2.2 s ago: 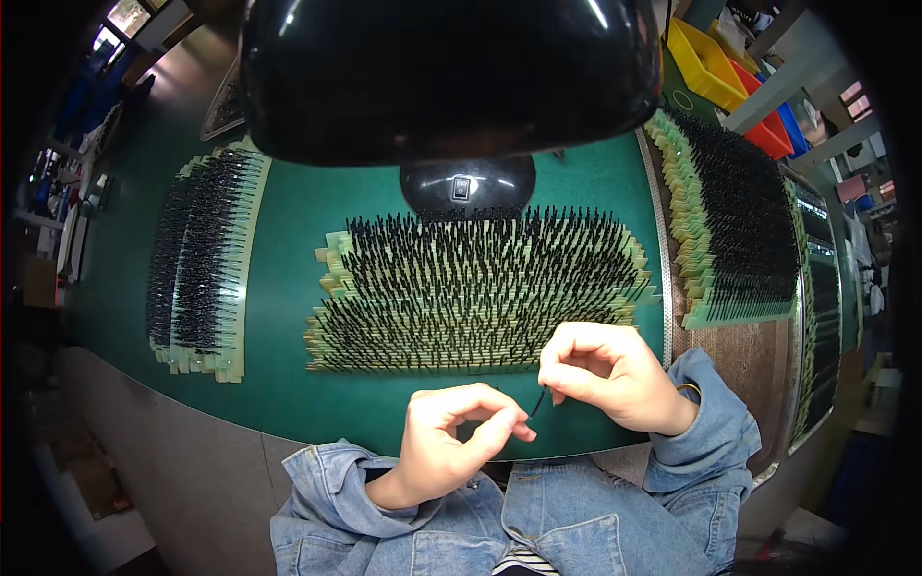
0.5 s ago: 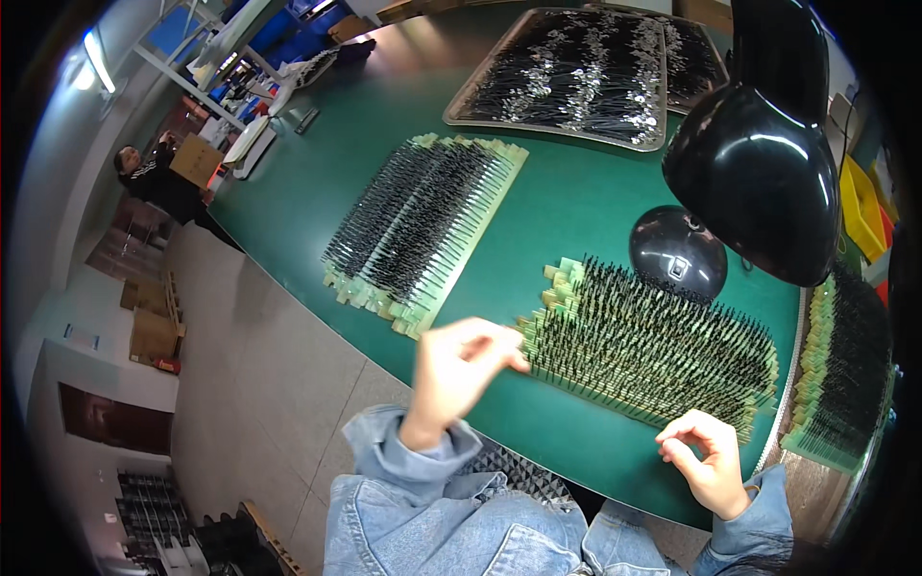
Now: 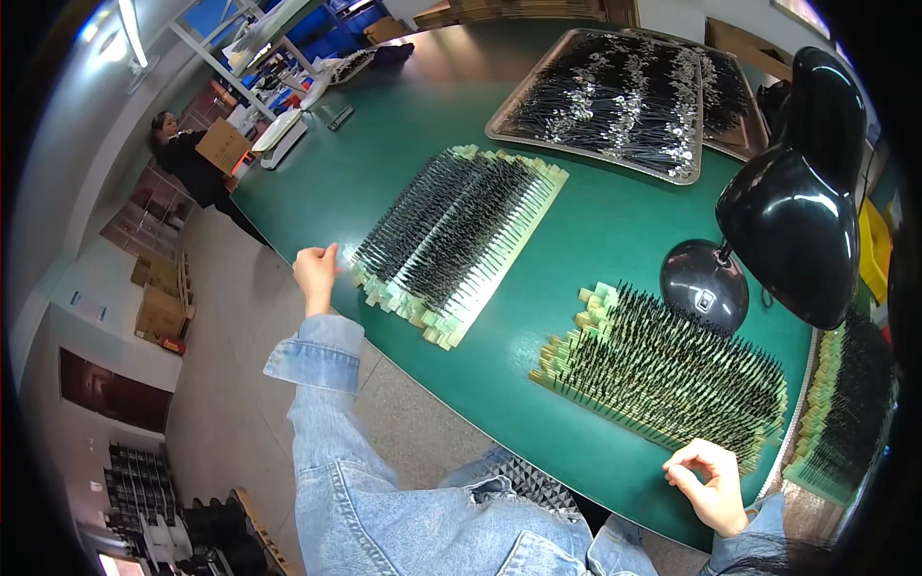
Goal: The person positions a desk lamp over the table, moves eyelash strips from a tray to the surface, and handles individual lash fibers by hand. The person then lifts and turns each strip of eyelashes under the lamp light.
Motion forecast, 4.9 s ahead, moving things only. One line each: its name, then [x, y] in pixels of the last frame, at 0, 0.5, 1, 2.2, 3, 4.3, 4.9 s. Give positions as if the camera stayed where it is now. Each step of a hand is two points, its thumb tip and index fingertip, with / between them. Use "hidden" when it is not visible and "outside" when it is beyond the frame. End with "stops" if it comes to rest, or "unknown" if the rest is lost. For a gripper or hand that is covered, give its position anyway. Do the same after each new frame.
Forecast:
left hand: [338, 247]/[336, 256] [620, 390]/[638, 367] [678, 471]/[697, 405] [664, 475]/[678, 462] [659, 475]/[676, 464] [666, 467]/[673, 469] [665, 469]/[667, 472]
right hand: [671, 472]/[671, 467] [677, 472]/[677, 466] [690, 462]/[683, 450] [686, 474]/[689, 467] [685, 479]/[687, 468] stops

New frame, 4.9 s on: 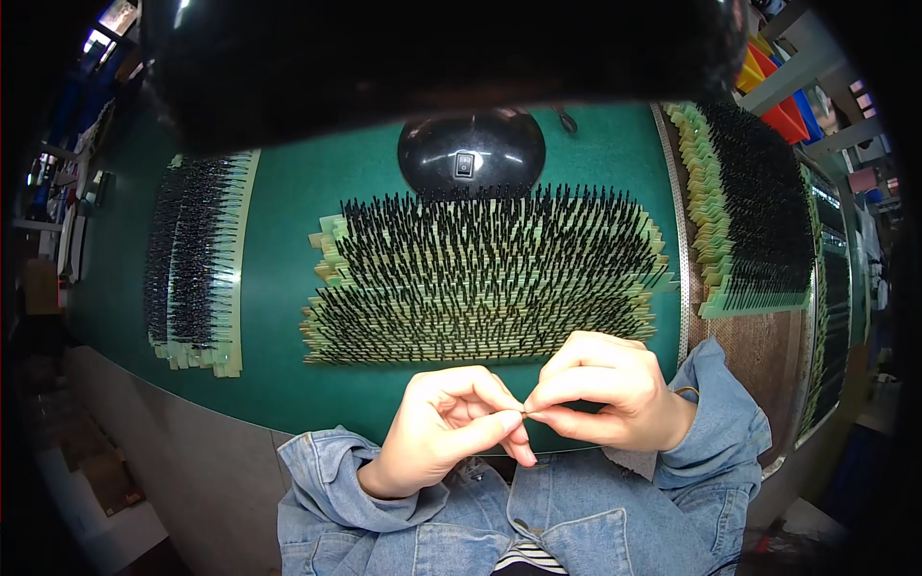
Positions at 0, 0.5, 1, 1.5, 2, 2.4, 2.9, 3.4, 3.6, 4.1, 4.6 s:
small black lash fiber: [524, 413] [526, 414] [533, 406] [533, 397] [527, 396] [529, 399] [534, 396] [542, 407] [543, 411] [542, 419] [535, 414]
left hand: [507, 417]/[517, 417] [510, 417]/[516, 417] [520, 413]/[526, 401] [517, 416]/[524, 397] [516, 415]/[523, 397] [518, 418]/[525, 399] [523, 418]/[528, 402] [530, 417]/[537, 408] [532, 417]/[538, 416] [528, 423]/[542, 433] [520, 418]/[528, 414]
right hand: [544, 415]/[537, 398] [542, 415]/[538, 397] [544, 408]/[540, 394] [546, 404]/[549, 386] [548, 405]/[545, 387] [547, 403]/[544, 385] [550, 392]/[544, 377] [549, 393]/[546, 388] [545, 400]/[540, 390] [552, 393]/[538, 392] [548, 415]/[544, 406]

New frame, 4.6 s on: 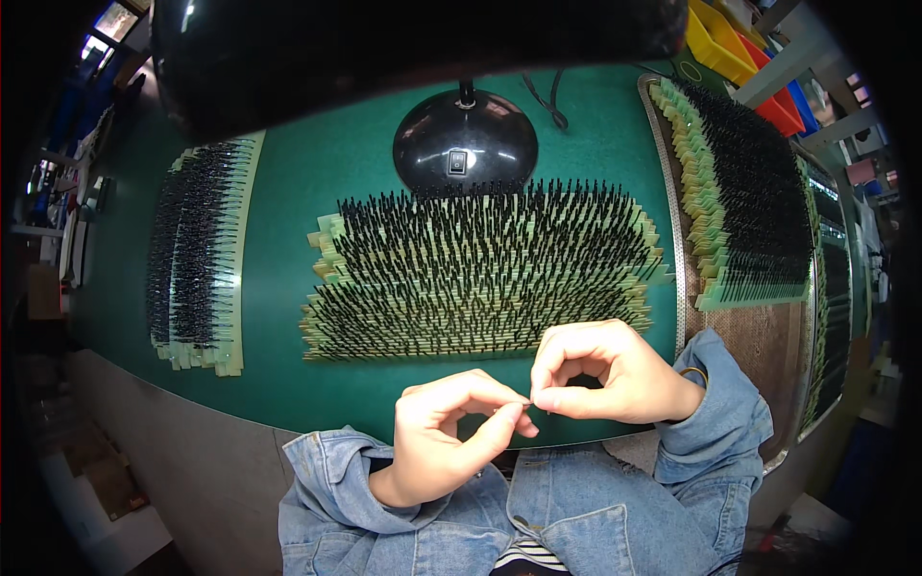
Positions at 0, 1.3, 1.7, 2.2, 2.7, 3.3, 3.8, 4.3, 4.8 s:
small black lash fiber: [530, 405] [520, 398] [520, 398] [517, 395] [516, 394] [514, 395] [515, 396] [511, 396] [518, 395]
left hand: [515, 410]/[523, 405] [510, 404]/[519, 399] [508, 401]/[520, 398] [503, 395]/[519, 398] [503, 397]/[518, 395] [503, 397]/[516, 396] [505, 399]/[514, 399] [501, 401]/[512, 399] [510, 400]/[522, 400]
right hand: [543, 405]/[538, 396] [536, 396]/[530, 383] stops

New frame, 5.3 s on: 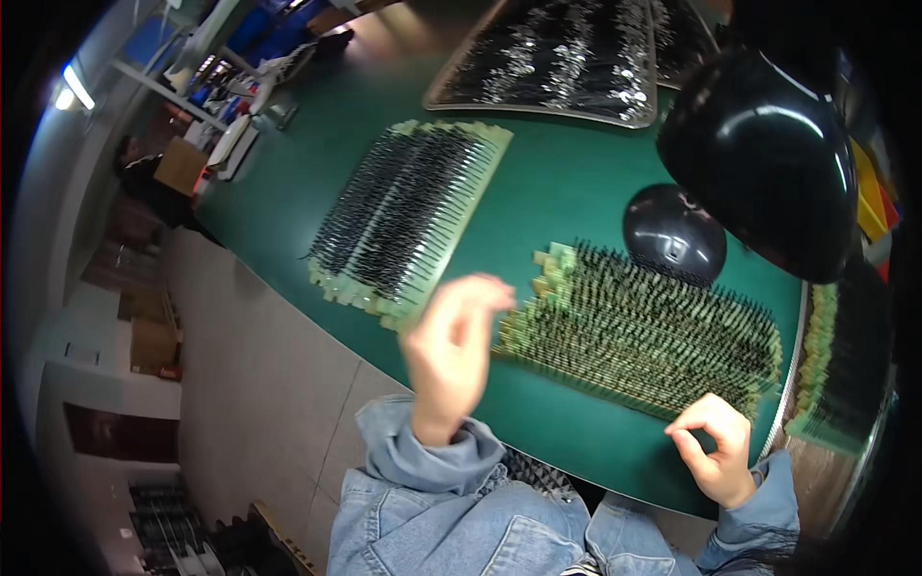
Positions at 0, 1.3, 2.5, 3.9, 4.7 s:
pale green strip of black lashes: hidden [629, 392] [622, 412] [520, 288] [499, 281]
left hand: [473, 301]/[478, 294] [281, 262]/[280, 258] [481, 374]/[481, 359] [427, 266]/[430, 256] [452, 287]/[422, 255]
right hand: [672, 433]/[674, 429] [773, 409]/[786, 392] [735, 447]/[745, 433] [763, 359]/[773, 317] [760, 368]/[763, 326]

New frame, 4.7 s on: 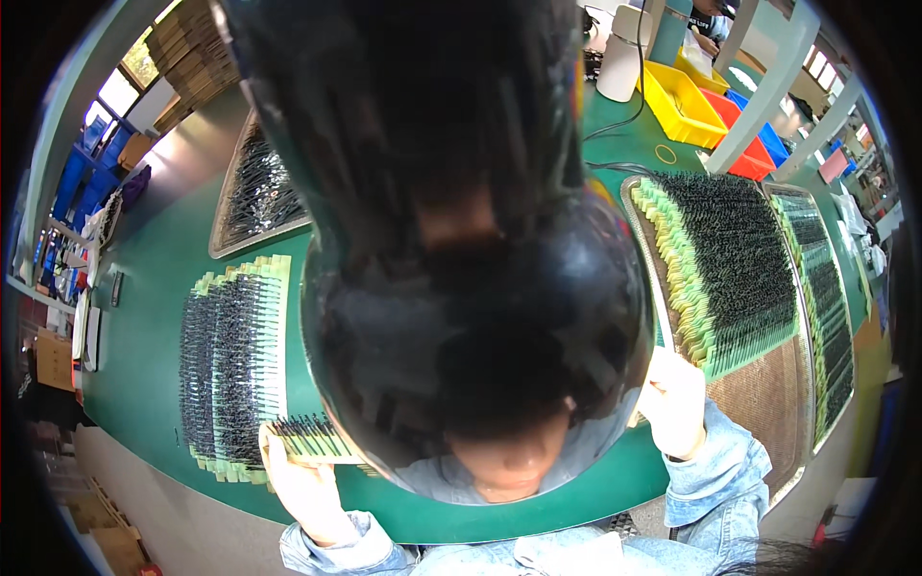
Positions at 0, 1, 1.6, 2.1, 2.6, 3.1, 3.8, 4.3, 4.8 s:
pale green strip of black lashes: [331, 439] [448, 429] [493, 418] [495, 405] [504, 402] [474, 419] [376, 441] [394, 453] [370, 443]
left hand: [305, 444]/[272, 419] [373, 453]/[383, 438] [389, 459]/[396, 444] [362, 460]/[378, 436] [385, 448]/[358, 401] [365, 444]/[339, 399] [334, 439]/[321, 402] [326, 439]/[339, 425] [295, 439]/[326, 437]
right hand: [629, 392]/[617, 349] [657, 305]/[650, 282] [674, 309]/[666, 277] [688, 295]/[663, 273] [694, 291]/[673, 267] [697, 288]/[683, 283] [694, 307]/[672, 302] [692, 303]/[669, 302] [707, 333]/[668, 332]

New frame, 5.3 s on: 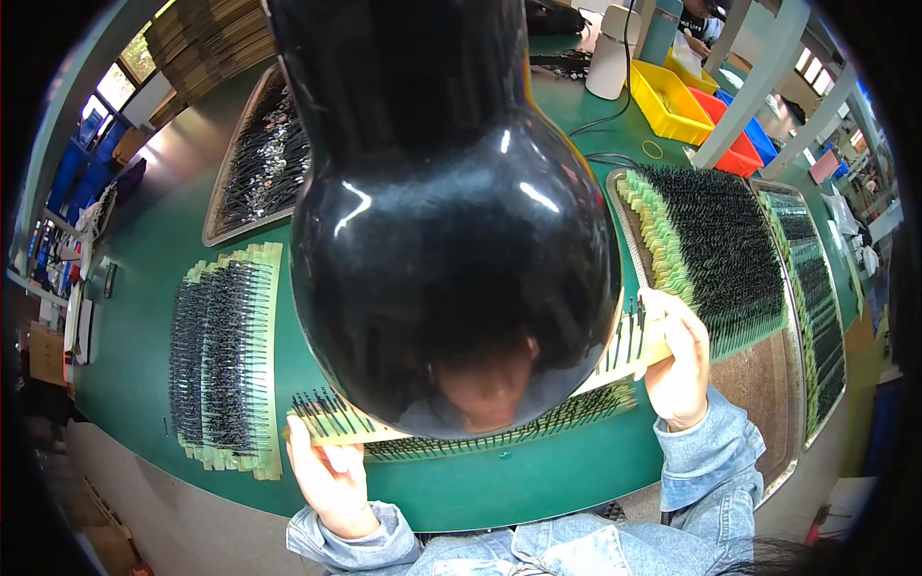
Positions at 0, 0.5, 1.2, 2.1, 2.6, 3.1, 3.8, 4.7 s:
pale green strip of black lashes: [367, 423] [461, 407] [470, 399] [479, 395] [444, 407] [365, 420] [496, 447] [269, 371]
left hand: [287, 421]/[309, 421] [336, 436]/[349, 412] [366, 443]/[380, 420] [357, 433]/[371, 406] [323, 425]/[341, 406] [286, 419]/[303, 415] [403, 507]/[407, 495] [337, 456]/[315, 442]
right hand: [670, 316]/[639, 289] [665, 300]/[653, 274] [642, 299]/[633, 269] [650, 289]/[630, 271] [653, 296]/[636, 271] [626, 343]/[609, 302] [642, 343]/[621, 297] [621, 410]/[620, 385]

